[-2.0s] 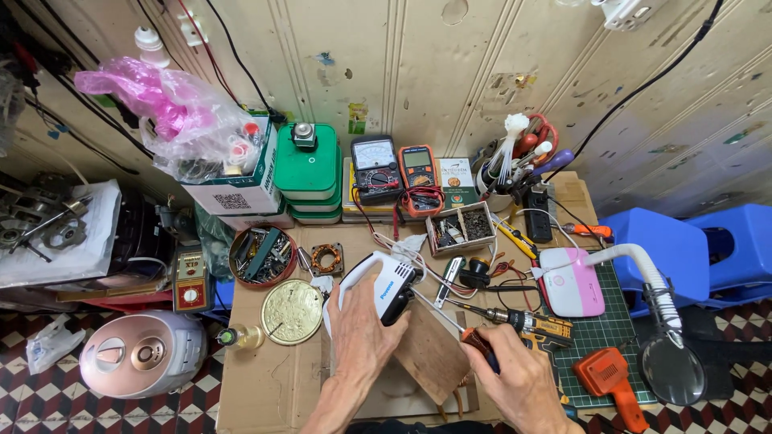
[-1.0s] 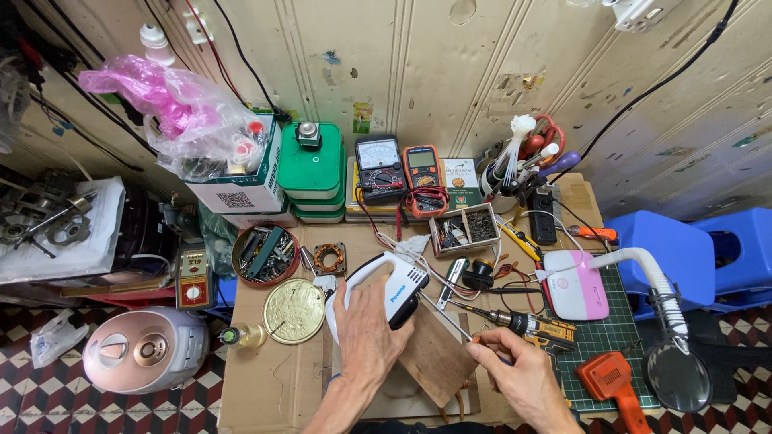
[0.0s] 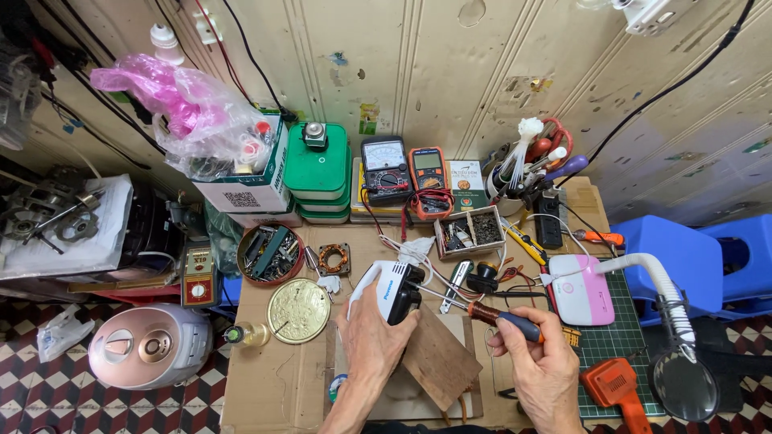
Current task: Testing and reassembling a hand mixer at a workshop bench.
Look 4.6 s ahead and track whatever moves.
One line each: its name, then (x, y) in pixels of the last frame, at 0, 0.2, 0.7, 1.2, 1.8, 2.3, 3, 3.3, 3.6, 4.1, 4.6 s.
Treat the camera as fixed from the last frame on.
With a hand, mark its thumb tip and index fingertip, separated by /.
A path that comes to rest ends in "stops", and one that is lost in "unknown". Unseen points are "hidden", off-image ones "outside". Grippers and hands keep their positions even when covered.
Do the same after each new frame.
white and black hand mixer: (382, 306) (386, 301) (385, 301) (379, 301) (379, 291) (385, 294) (380, 301) (376, 318) stops
screwdriver with blue and orange handle: (475, 311) (480, 311) (476, 309) (472, 310) (473, 315) (475, 328) (470, 316) (489, 313) (494, 329) (481, 359) (485, 374)
left hand: (419, 316)/(381, 273) (420, 313)/(380, 270) (416, 314)/(378, 271) (411, 313)/(370, 270) (407, 307)/(374, 267) (413, 313)/(383, 270) (410, 314)/(378, 279) (390, 306)/(374, 297) (384, 301)/(379, 292) (384, 298)/(377, 292) (378, 296)/(377, 289)
right hand: (505, 326)/(511, 314) (513, 319)/(514, 322) (493, 326)/(499, 322) (498, 313)/(501, 340) (491, 328)/(493, 323) (476, 343)/(481, 329) (488, 326)/(485, 320) (519, 332)/(534, 315) (529, 346)/(543, 326) (511, 372)/(521, 356) (516, 385)/(528, 368)

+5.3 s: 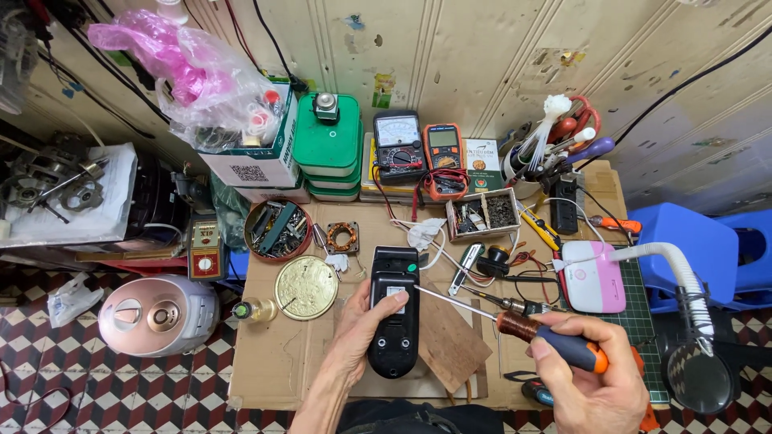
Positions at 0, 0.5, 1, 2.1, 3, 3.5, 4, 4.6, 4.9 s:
white and black hand mixer: (393, 311) (399, 313) (399, 310) (403, 307) (409, 310) (409, 309) (405, 310) (393, 290) (392, 290)
screwdriver with blue and orange handle: (509, 323) (496, 315) (489, 317) (499, 310) (504, 311) (499, 313) (499, 313) (485, 315) (489, 308)
left hand: (403, 296)/(400, 280) (419, 309)/(396, 284) (424, 310)/(388, 282) (431, 309)/(390, 282) (435, 315)/(394, 284) (435, 313)/(394, 284) (432, 315)/(389, 285) (423, 306)/(379, 267) (423, 303)/(381, 266)
right hand: (543, 343)/(563, 328) (525, 335)/(545, 314) (515, 321)/(533, 314) (519, 322)/(532, 304) (530, 321)/(543, 303) (516, 321)/(534, 308) (515, 325)/(530, 314) (516, 321)/(513, 323) (508, 325)/(515, 313)

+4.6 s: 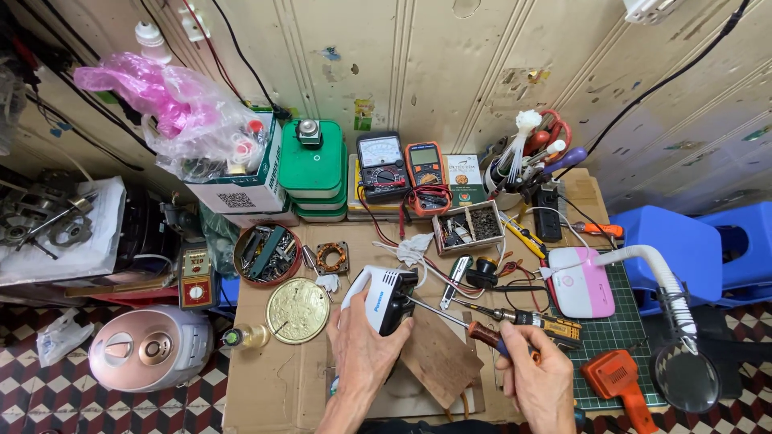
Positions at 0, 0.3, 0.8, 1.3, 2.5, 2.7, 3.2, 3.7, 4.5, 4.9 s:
white and black hand mixer: (381, 311) (380, 310) (375, 309) (373, 310) (392, 299) stops
screwdriver with blue and orange handle: (474, 330) (474, 323) (468, 327) (467, 338) (481, 354) (481, 353) (481, 355) (483, 360) (481, 352) (482, 350)
left hand: (412, 325)/(367, 288) (411, 322)/(369, 288) (405, 324)/(363, 285) (400, 331)/(362, 285) (421, 325)/(395, 280) (420, 323)/(394, 281) (421, 324)/(393, 280) (422, 331)/(392, 287) (418, 333)/(383, 279) (420, 329)/(386, 278)
right hand: (504, 335)/(502, 337) (492, 339)/(500, 327) (490, 334)/(493, 332) (480, 358)/(492, 341) (483, 368)/(490, 353) (489, 354)/(479, 365) (484, 354)/(481, 355) (485, 356)/(483, 354) (479, 371)/(488, 340) (484, 349)/(475, 349)

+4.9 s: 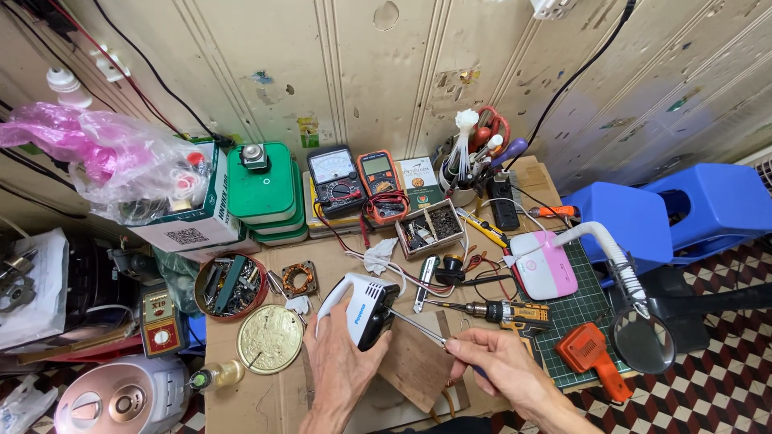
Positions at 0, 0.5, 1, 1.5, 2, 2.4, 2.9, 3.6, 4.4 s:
white and black hand mixer: (359, 316) (357, 312) (355, 313) (353, 312) (353, 311) (354, 308) (347, 308) stops
screwdriver with blue and orange handle: (451, 347) (447, 347) (446, 344) (444, 335) (443, 342) (446, 337) (435, 330) (433, 319) (431, 326)
left hand: (389, 337)/(349, 291) (387, 333)/(351, 293) (385, 333)/(344, 286) (382, 330)/(341, 290) (383, 330)/(341, 284) (383, 328)/(342, 286) (375, 323)/(334, 283) stops
right hand: (452, 346)/(446, 347) (450, 354)/(455, 338) (461, 367)/(459, 336) (455, 343)/(454, 339) (446, 357)/(452, 335) (454, 330)/(450, 344) (452, 354)/(452, 328) (447, 325)/(445, 327) (439, 339)/(441, 324)

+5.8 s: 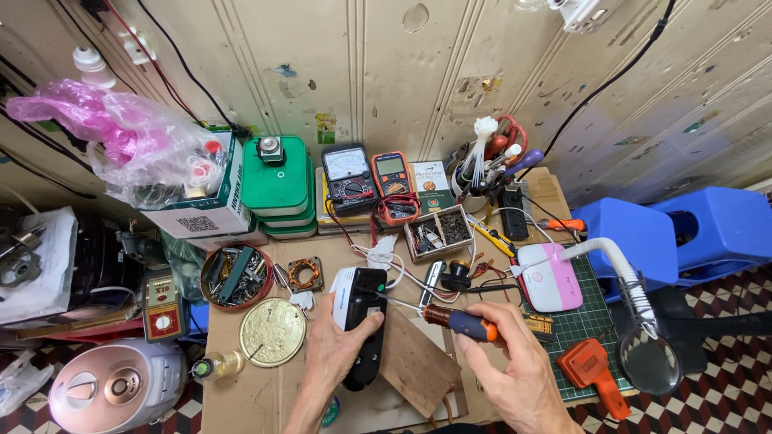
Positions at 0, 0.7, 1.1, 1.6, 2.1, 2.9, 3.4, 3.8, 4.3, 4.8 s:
white and black hand mixer: (359, 324) (371, 331) (371, 331) (363, 316) (356, 313) (360, 310) (352, 305) (349, 302) (352, 306) (356, 313)
screwdriver with blue and orange handle: (434, 315) (437, 311) (435, 310) (485, 347) (464, 378) (424, 380) (420, 376) (421, 370) (420, 370) (466, 330)
left hand: (378, 319)/(345, 294) (388, 322)/(364, 307) (388, 323)/(363, 308) (372, 301)/(357, 292) (360, 295)/(354, 286) (367, 289)/(353, 282) (356, 285)/(343, 276) (353, 284)/(342, 277) (355, 285)/(343, 281) (369, 296)/(355, 287)
right hand: (459, 343)/(470, 312) (460, 330)/(475, 304) (456, 327)/(473, 306) (533, 362)/(544, 338) (506, 388)/(511, 364) (446, 406)/(444, 376) (433, 400)/(436, 372) (430, 388)/(451, 370) (422, 378)/(457, 369) (479, 350)/(500, 332)

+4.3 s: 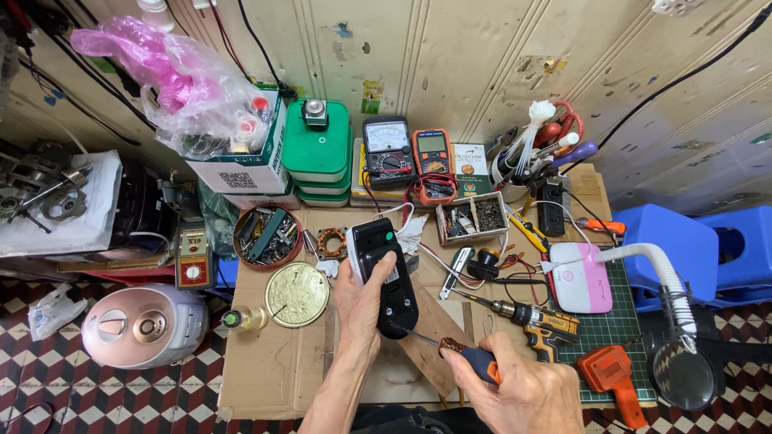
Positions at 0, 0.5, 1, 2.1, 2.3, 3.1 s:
white and black hand mixer: (384, 277) (387, 285) (401, 301) (381, 283) (382, 282) (427, 308)
screwdriver with blue and orange handle: (450, 348) (507, 314) (489, 298) (468, 310) (470, 309) (495, 342)
left hand: (390, 257)/(375, 252) (404, 269)/(388, 260) (420, 287)/(393, 271) (411, 295)/(373, 257) (413, 295)/(373, 258) (427, 329)/(456, 315)
right hand: (451, 356)/(488, 353) (518, 336)/(544, 321) (509, 316)/(527, 306) (483, 332)/(495, 316) (482, 330)/(493, 317) (510, 321)/(506, 311)

